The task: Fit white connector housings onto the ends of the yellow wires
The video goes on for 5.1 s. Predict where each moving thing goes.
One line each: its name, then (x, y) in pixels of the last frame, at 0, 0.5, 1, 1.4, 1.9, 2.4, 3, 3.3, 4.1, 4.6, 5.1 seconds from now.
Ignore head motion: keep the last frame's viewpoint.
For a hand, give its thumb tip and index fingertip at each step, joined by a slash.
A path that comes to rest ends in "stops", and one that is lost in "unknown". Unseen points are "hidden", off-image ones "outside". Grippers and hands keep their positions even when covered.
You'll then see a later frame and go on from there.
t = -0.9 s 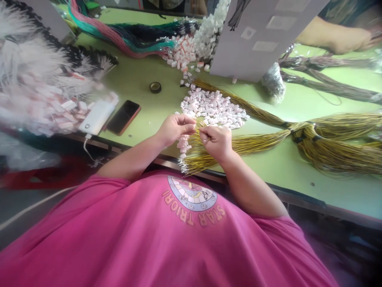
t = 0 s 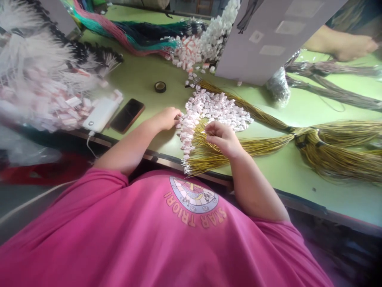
white connector housing: hidden hidden hidden hidden hidden (185, 106) (200, 129) (200, 129) (200, 129) hidden hidden
white connector housing: hidden hidden hidden hidden hidden hidden hidden hidden hidden (178, 122) (195, 127)
left hand: (179, 122)/(182, 119) (195, 130)/(197, 126) (198, 133)/(197, 129) (201, 135)/(201, 133) (181, 114)/(183, 114) (186, 114)/(186, 112) (201, 131)/(202, 126) (201, 132)/(201, 128) (198, 130)/(199, 127) (178, 126)/(179, 122) (198, 129)/(197, 127)

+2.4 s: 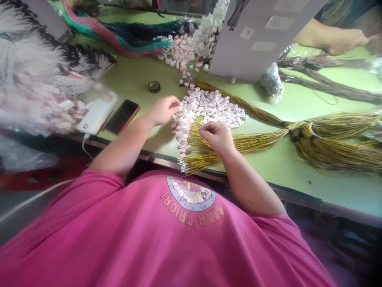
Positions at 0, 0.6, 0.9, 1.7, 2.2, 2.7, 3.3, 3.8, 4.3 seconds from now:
white connector housing: (180, 105) (194, 127) (195, 127) (195, 127) hidden hidden hidden hidden hidden
white connector housing: hidden hidden hidden hidden (174, 122) (189, 125) (189, 131) hidden hidden
left hand: (181, 112)/(181, 111) (195, 129)/(197, 125) (196, 130)/(196, 126) (192, 128)/(194, 126) (174, 125)/(175, 121) (192, 127)/(192, 125) (194, 136)/(193, 129) (182, 126)/(185, 119) (175, 117)/(176, 114)

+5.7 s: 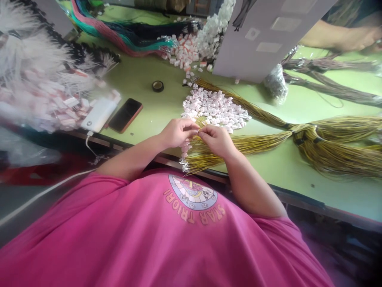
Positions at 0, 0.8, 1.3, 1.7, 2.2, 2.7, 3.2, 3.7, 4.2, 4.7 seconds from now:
yellow wire bundle: (249, 143) (244, 147) (241, 146) (243, 144) (246, 145) (255, 140) (258, 138) (257, 140) (257, 138) (260, 137)
white connector housing: hidden hidden hidden hidden (185, 100) (185, 133) (193, 132) (195, 136) hidden hidden
left hand: (197, 133)/(199, 130) (186, 149)/(186, 148) (173, 111)/(175, 110) (184, 105)/(183, 105) (185, 104)/(184, 102) (189, 139)/(186, 132) (198, 138)/(193, 131) (200, 140)/(195, 137) (190, 134)/(191, 133) (183, 103)/(186, 104)
right hand: (201, 134)/(199, 136) (199, 168)/(197, 166) (196, 168)/(199, 166) (200, 174)/(198, 170) (196, 169)/(197, 170) (200, 143)/(204, 146) (204, 136)/(207, 140) (204, 138)/(205, 141) (202, 138)/(203, 141) (208, 135)/(209, 137)

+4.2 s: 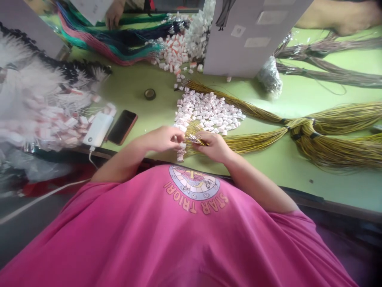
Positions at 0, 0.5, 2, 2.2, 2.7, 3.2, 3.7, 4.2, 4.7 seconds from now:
white connector housing: hidden hidden hidden hidden (176, 116) (182, 122) (186, 138) (187, 140) hidden
left hand: (183, 144)/(184, 141) (176, 109)/(179, 109) (195, 142)/(192, 142) (196, 143)/(192, 143) (177, 124)/(178, 121) (180, 125)/(181, 123) (187, 141)/(187, 138) (189, 142)/(189, 139) (186, 140)/(187, 140)

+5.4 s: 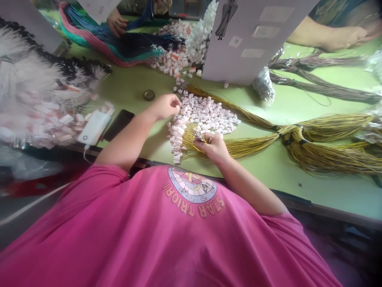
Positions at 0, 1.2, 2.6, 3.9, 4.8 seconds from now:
left hand: (178, 113)/(180, 108) (194, 145)/(192, 143) (187, 142)/(187, 138) (178, 134)/(179, 133) (188, 138)/(189, 136)

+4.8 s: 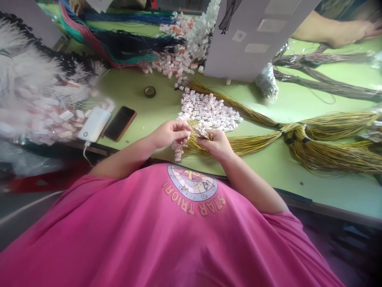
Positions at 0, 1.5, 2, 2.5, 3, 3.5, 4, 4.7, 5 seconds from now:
white connector housing: hidden (167, 124) (167, 123) (185, 132) (193, 135) hidden hidden hidden hidden
left hand: (190, 135)/(191, 133) (196, 142)/(194, 144) (167, 123)/(168, 122) (188, 136)/(187, 131) (193, 138)/(194, 135) (196, 140)/(196, 141) (183, 101)/(186, 97) (170, 117)/(173, 112) (170, 116)/(170, 114)
right hand: (198, 141)/(202, 143) (194, 143)/(194, 146) (199, 139)/(198, 143) (199, 140)/(199, 143) (200, 140)/(198, 145) (197, 141)/(195, 145) (197, 138)/(198, 143) stops

